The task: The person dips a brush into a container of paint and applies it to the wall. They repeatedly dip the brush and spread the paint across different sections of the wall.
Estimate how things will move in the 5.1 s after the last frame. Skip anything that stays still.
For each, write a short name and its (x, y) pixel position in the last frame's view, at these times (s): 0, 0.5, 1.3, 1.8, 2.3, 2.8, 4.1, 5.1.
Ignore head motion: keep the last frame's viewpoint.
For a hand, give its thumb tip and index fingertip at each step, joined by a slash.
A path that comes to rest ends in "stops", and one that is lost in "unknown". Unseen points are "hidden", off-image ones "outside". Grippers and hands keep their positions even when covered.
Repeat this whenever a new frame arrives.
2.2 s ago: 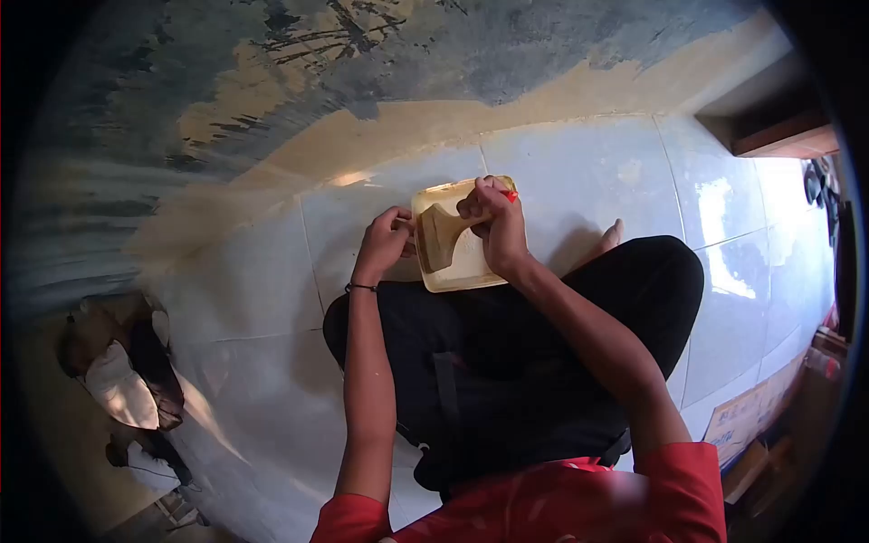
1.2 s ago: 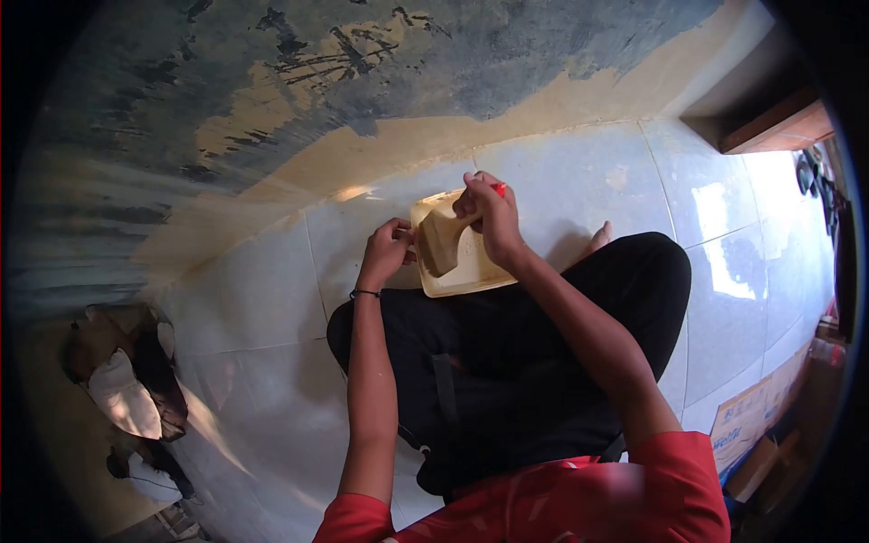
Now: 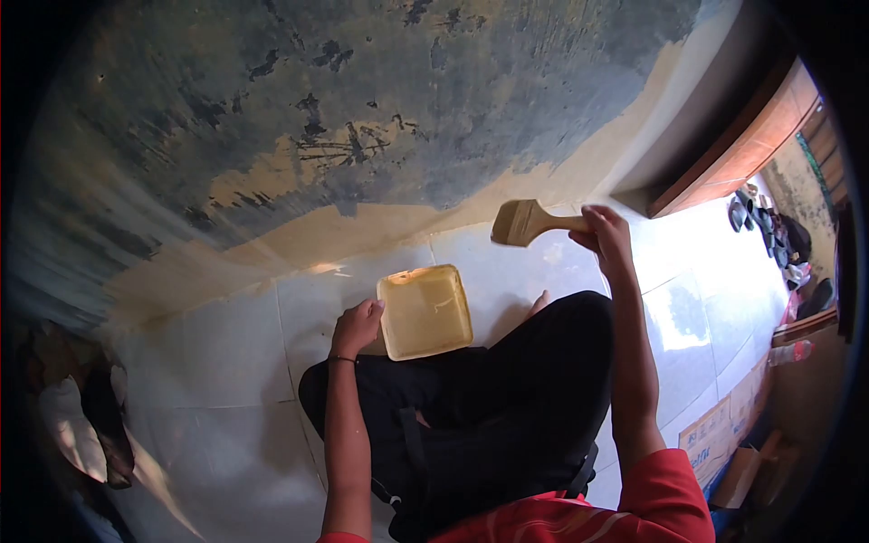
wide paintbrush: (535, 221) (526, 208) (452, 236) (458, 192) (467, 34) hidden hidden (403, 207)
left hand: (381, 303)/(377, 314) (387, 315)/(379, 319) (387, 313)/(376, 315) (388, 315)/(378, 323) (388, 325)/(381, 331) (387, 330)/(380, 336) (383, 328)/(377, 337) (387, 307)/(375, 311)
right hand: (586, 207)/(582, 209) (585, 233)/(570, 231) (463, 255)/(464, 260) (475, 200)/(479, 204) (513, 49)/(482, 53) unknown

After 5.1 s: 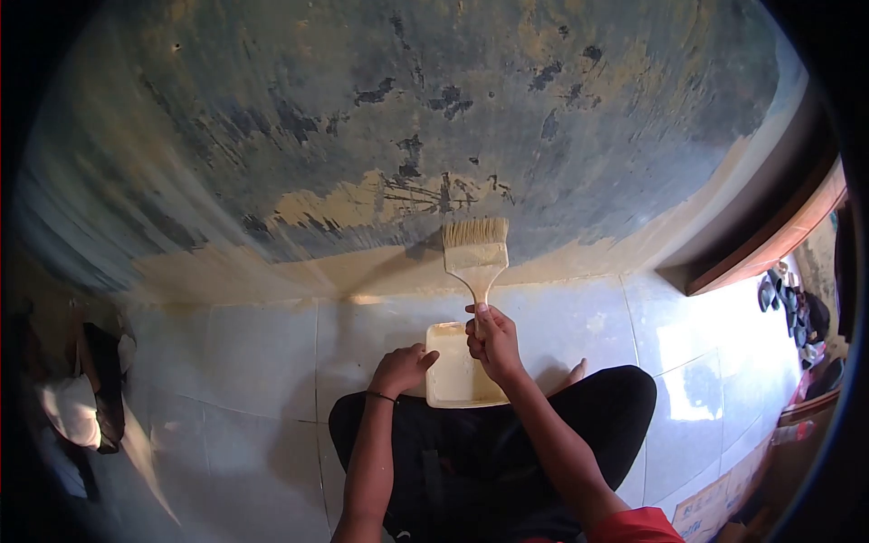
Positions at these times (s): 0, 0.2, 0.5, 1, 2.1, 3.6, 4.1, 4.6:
wide paintbrush: (477, 265) (478, 288) (477, 294) (486, 303) (660, 27) (517, 294) (513, 301) (531, 280)
left hand: (436, 355)/(421, 355) (435, 354)/(421, 352) (420, 345)/(412, 346) (412, 349)/(413, 344) (416, 353)/(416, 352) unknown
right hand: (483, 304)/(467, 311) (485, 319)/(471, 327) (481, 325)/(469, 332) (489, 320)/(481, 328) (677, 86)/(635, 88) (521, 313)/(510, 327) (515, 315)/(506, 327) (538, 300)/(525, 314)

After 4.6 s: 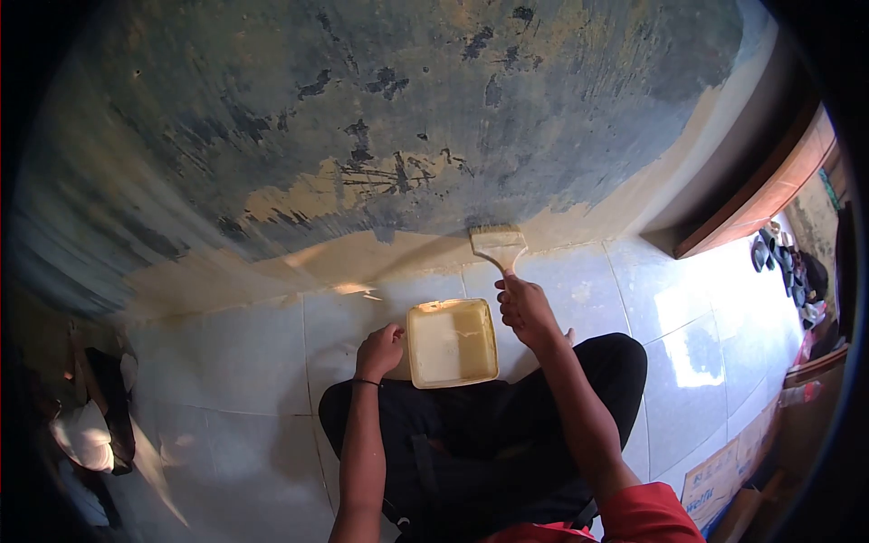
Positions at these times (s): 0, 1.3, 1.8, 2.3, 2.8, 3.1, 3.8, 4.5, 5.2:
wide paintbrush: (501, 251) (536, 236) (518, 272) (551, 233) (703, 49) (657, 88) (565, 264) (595, 229) (576, 267)
right hand: (509, 270)/(498, 286) (544, 264)/(530, 281) (522, 284)/(518, 299) (568, 253)/(555, 270) (720, 101)/(692, 102) (672, 141)/(645, 148) (580, 274)/(573, 290) (615, 251)/(603, 264) (584, 277)/(579, 290)

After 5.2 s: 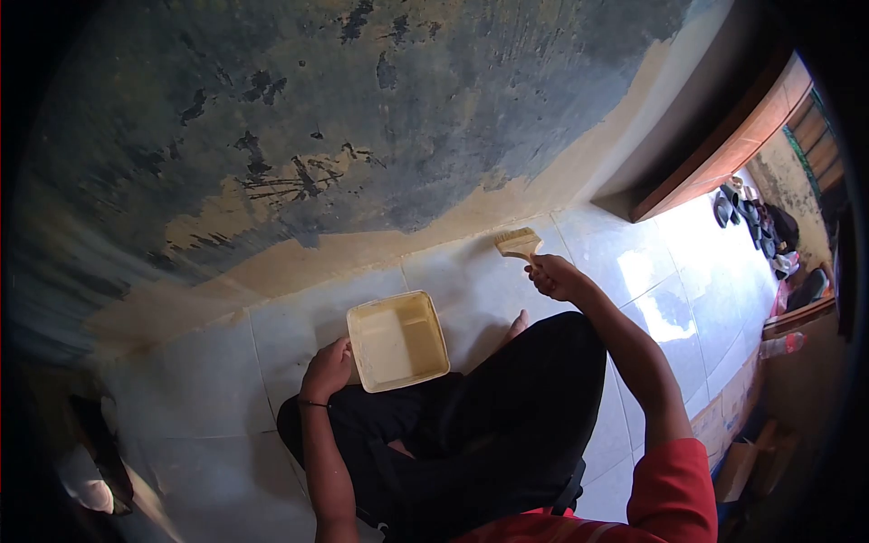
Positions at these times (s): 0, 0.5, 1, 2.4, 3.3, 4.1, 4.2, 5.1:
wide paintbrush: (520, 246) (531, 206) (529, 212) (570, 176) (524, 232) (556, 179) (520, 188) (518, 60)
right hand: (530, 255)/(526, 270) (551, 233)/(539, 250) (552, 233)/(540, 252) (583, 214)/(565, 228) (542, 245)/(537, 265) (556, 206)/(535, 222) (519, 220)/(501, 238) (539, 121)/(510, 143)

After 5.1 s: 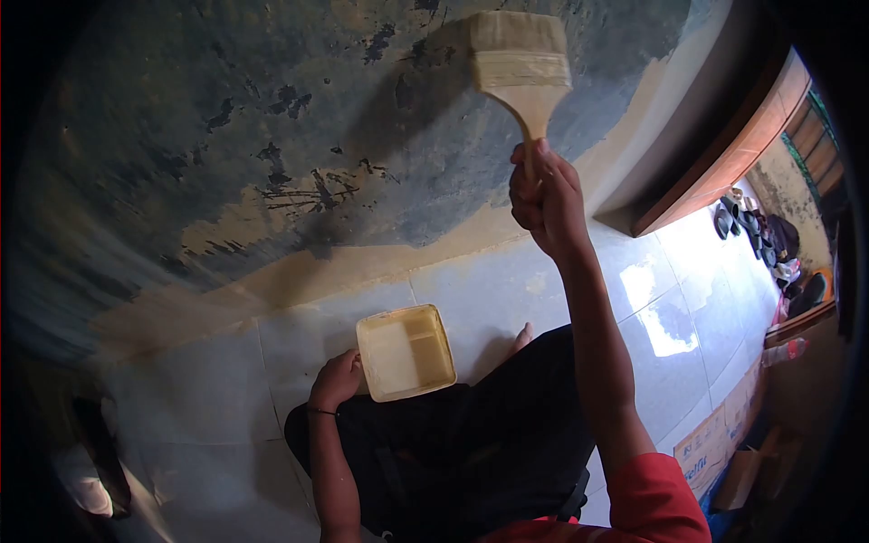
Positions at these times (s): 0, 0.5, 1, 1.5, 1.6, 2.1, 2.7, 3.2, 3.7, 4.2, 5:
wide paintbrush: (525, 84) (453, 221) (450, 267) (460, 275) (456, 267) (449, 203) (373, 302) (370, 286) (316, 231) (254, 150) (351, 314)
right hand: (545, 140)/(517, 161) (468, 257)/(457, 278) (459, 289)/(453, 306) (467, 287)/(460, 304) (468, 282)/(462, 300) (478, 247)/(464, 272) (384, 307)/(381, 314) (381, 293)/(378, 304) (344, 265)/(339, 282) (289, 207)/(285, 223) (364, 322)/(358, 333)

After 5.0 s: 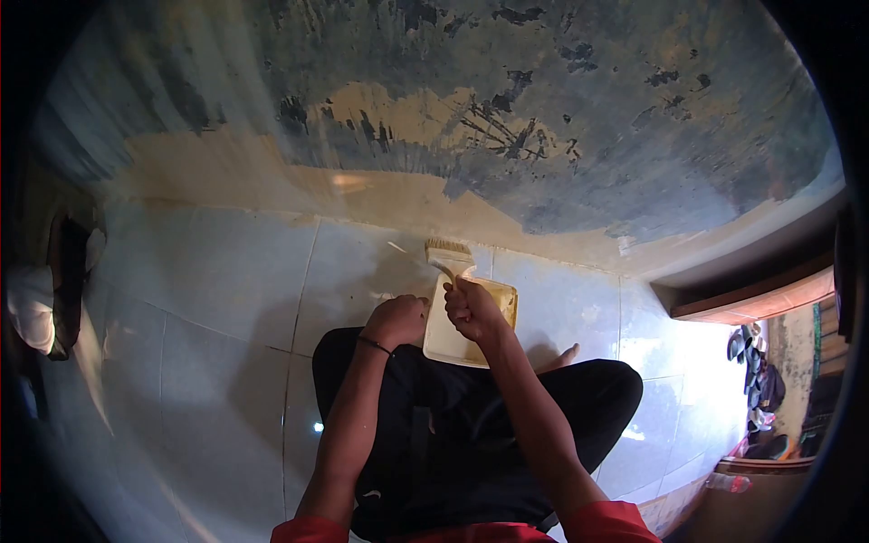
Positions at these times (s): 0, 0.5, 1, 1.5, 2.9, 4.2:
wide paintbrush: (449, 262) (447, 252) (481, 229) (598, 76) (428, 252) (514, 139)
right hand: (458, 276)/(448, 284) (448, 262)/(442, 268) (489, 251)/(476, 261) (591, 155)/(547, 161) (430, 262)/(425, 268) (513, 199)/(486, 206)

